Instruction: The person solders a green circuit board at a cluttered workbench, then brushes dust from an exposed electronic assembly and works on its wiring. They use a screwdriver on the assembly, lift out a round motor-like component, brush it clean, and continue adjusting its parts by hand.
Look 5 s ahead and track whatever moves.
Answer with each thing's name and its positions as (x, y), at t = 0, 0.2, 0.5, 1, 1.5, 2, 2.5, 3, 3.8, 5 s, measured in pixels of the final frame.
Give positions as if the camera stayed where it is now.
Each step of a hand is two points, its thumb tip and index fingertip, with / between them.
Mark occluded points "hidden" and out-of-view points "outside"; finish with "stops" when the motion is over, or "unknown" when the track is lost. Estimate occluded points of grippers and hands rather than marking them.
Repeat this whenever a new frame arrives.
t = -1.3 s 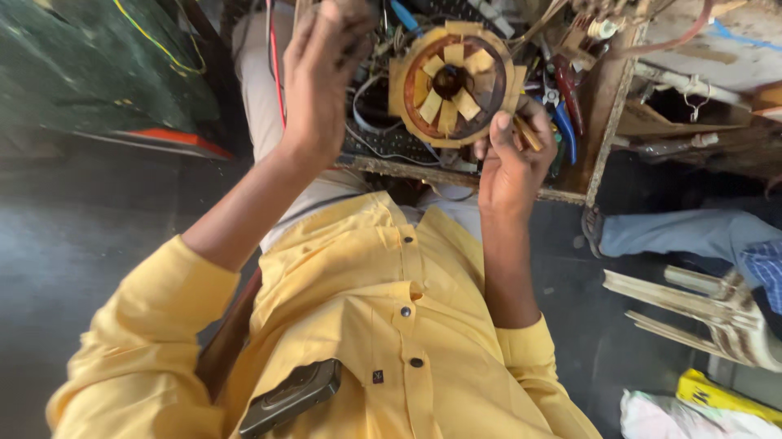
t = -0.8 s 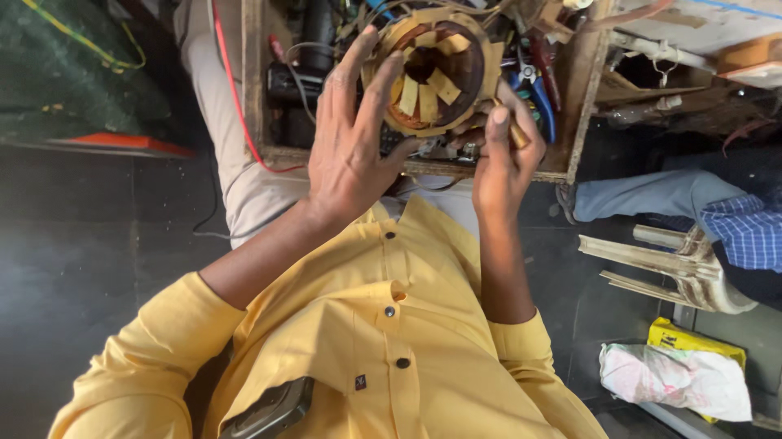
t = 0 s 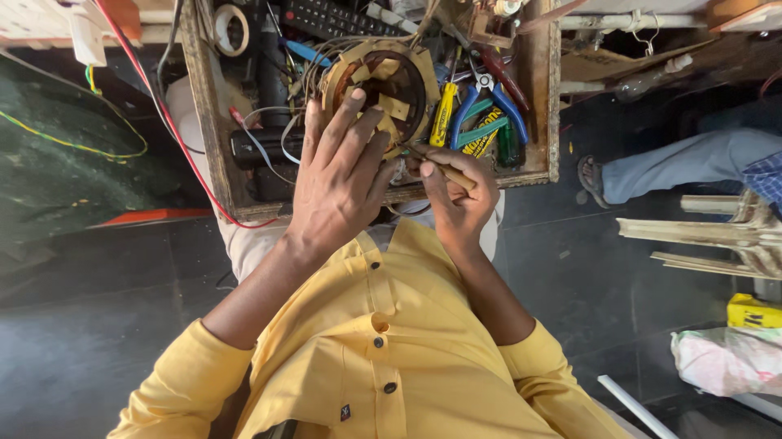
small wooden-handled brush: (447, 172) (445, 172) (440, 175) (436, 177) (434, 180) (452, 171) (452, 178) (451, 176) (454, 174) (444, 175)
left hand: (391, 165)/(380, 137) (393, 162)/(381, 130) (392, 158)/(387, 130) (393, 157)/(386, 133) (392, 153)/(394, 136) (391, 151)/(391, 140) (391, 151)/(387, 144) (386, 148)/(384, 145) (372, 151)/(366, 144) (376, 166)/(346, 90)
right hand: (428, 166)/(432, 154) (426, 170)/(429, 155) (423, 173)/(427, 159) (419, 171)/(421, 159) (416, 172)/(417, 160) (434, 164)/(434, 142) (440, 152)/(428, 129) (439, 153)/(428, 131) (443, 156)/(440, 125) (418, 164)/(425, 151)

